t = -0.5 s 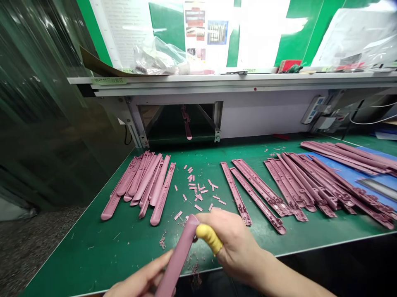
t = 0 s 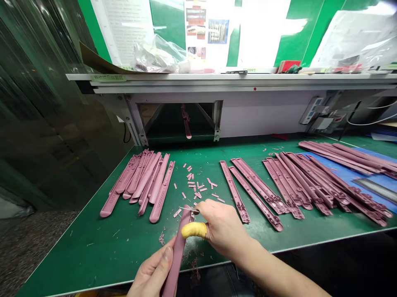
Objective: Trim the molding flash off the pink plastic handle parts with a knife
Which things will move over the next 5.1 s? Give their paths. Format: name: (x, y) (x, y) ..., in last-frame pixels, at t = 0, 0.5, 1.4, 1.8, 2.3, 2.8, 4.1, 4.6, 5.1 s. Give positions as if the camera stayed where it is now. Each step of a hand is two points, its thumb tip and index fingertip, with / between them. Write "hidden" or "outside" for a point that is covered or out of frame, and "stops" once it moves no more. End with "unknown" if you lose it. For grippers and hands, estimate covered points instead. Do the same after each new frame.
red-handled trimming knife: (200, 210) outside (198, 206) (188, 241) (185, 229) hidden outside outside outside
pink plastic handle part with hinge rings: hidden hidden (180, 265) (167, 272) (168, 265) (159, 251) outside hidden outside
right hand: (187, 228)/(201, 220) outside (186, 223)/(205, 217) (176, 256)/(195, 253) (172, 245)/(193, 236) outside/(178, 271) outside outside outside

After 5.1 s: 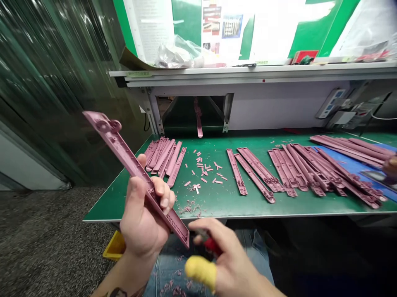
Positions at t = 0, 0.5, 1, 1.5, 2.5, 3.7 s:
red-handled trimming knife: (210, 242) (221, 203) (204, 216) (207, 218) (204, 224) (223, 181)
pink plastic handle part with hinge rings: (141, 177) (164, 215) (158, 185) (179, 220) (161, 184) hidden
left hand: (139, 178)/(150, 158) (181, 223)/(199, 205) (170, 206)/(196, 204) (181, 232)/(195, 206) (168, 209)/(194, 211) (145, 232)/(148, 229)
right hand: (192, 254)/(191, 234) (221, 209)/(222, 221) (199, 215)/(210, 219) (208, 211)/(214, 221) (205, 222)/(215, 223) (221, 184)/(222, 177)

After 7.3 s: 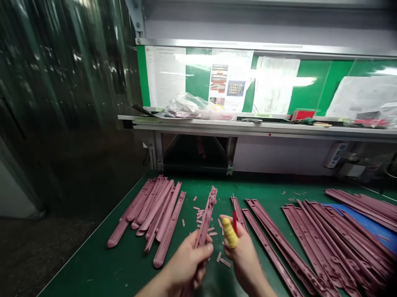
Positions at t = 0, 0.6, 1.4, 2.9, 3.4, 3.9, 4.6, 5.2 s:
red-handled trimming knife: (234, 223) (208, 197) (206, 161) (185, 253) (213, 227) (222, 221) (239, 207) (193, 212)
pink plastic handle part: (203, 233) (152, 211) (150, 208) hidden hidden hidden hidden hidden
pink plastic handle part: hidden hidden hidden (127, 214) (146, 222) (158, 227) hidden hidden
pink plastic handle part: hidden hidden hidden (210, 224) (210, 224) (210, 224) (204, 223) (156, 205)
pink plastic handle part: (170, 229) (170, 229) (170, 229) (170, 229) (170, 229) (170, 229) (170, 229) (189, 232)
left hand: (213, 239)/(211, 242) (163, 207)/(157, 192) (151, 205)/(147, 199) (112, 208)/(140, 217) unknown
right hand: (221, 227)/(221, 219) (202, 196)/(203, 199) (204, 163)/(207, 162) (176, 254)/(176, 247) (195, 229)/(190, 226) (208, 225)/(207, 228) (212, 218)/(207, 216) (191, 216)/(193, 214)

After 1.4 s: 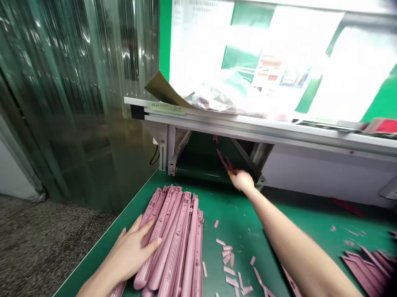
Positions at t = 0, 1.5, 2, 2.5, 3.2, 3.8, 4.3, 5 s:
red-handled trimming knife: (232, 172) outside outside outside hidden (222, 256) hidden hidden
pink plastic handle part: (198, 256) (198, 256) (198, 256) (198, 256) (198, 256) (217, 296) hidden hidden
right hand: (231, 174)/(233, 173) outside outside outside unknown

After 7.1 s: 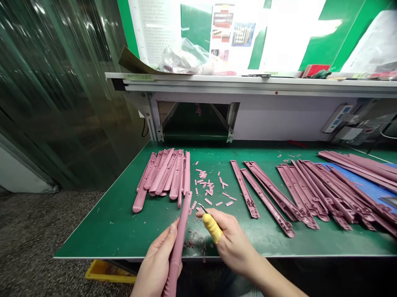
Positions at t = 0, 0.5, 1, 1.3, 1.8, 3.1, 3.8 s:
red-handled trimming knife: (207, 214) (198, 210) (198, 228) (197, 240) (216, 188) hidden (211, 213)
pink plastic handle part: (179, 246) (181, 260) (168, 240) (176, 240) (193, 241) (171, 245) (188, 262)
left hand: (179, 222)/(184, 221) (186, 227)/(189, 223) (169, 188)/(172, 193) (180, 196)/(184, 197) (194, 213)/(198, 207) (177, 187)/(177, 185) (188, 236)/(195, 221)
right hand: (204, 221)/(197, 217) (189, 221)/(204, 224) unknown

